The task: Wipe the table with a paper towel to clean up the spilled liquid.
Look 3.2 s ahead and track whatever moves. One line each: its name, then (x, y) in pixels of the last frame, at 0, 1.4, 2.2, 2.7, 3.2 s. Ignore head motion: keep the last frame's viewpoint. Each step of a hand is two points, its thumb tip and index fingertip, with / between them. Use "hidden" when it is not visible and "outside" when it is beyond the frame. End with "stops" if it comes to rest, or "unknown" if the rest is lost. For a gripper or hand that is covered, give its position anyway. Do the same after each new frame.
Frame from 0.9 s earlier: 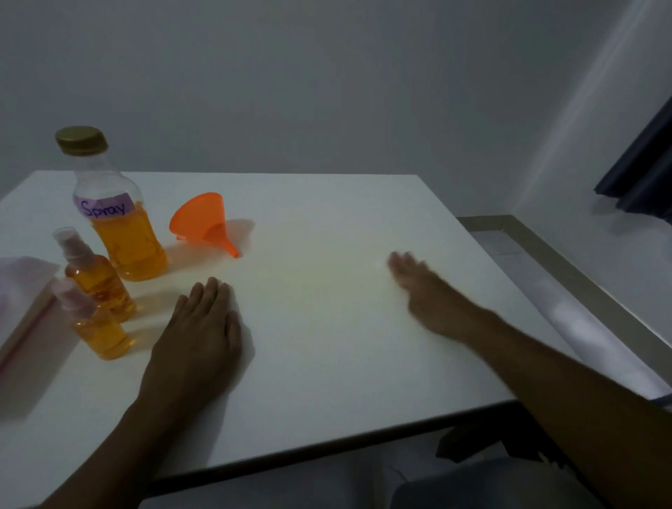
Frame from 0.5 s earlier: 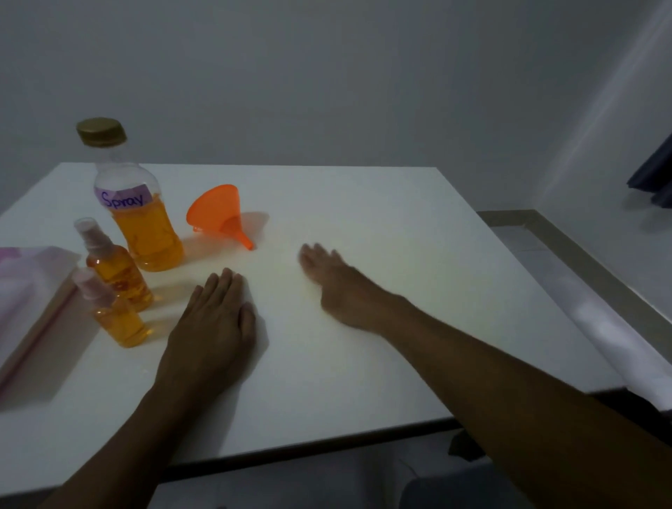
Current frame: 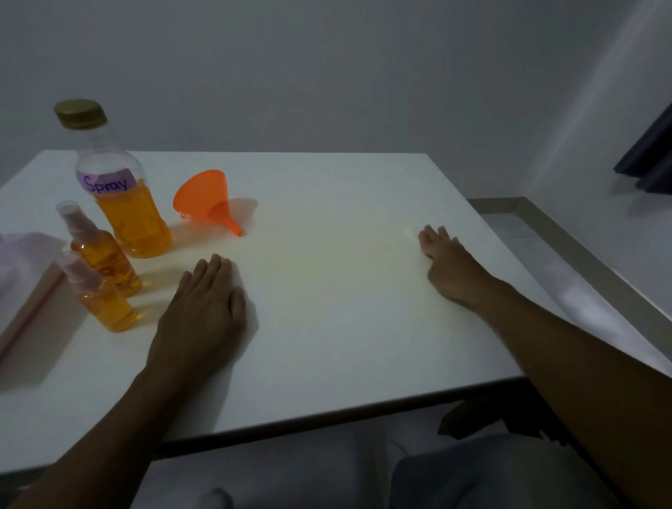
white paper towel: (417, 238) (366, 280) (411, 262) (289, 269) (434, 293)
left hand: (236, 290)/(224, 260) (234, 291)/(224, 260) (236, 289)/(224, 260) (235, 288)/(225, 259) (279, 303)/(278, 265)
right hand: (449, 264)/(429, 224) (430, 308)/(375, 274) (457, 289)/(416, 254) (329, 291)/(289, 257) (472, 316)/(436, 276)

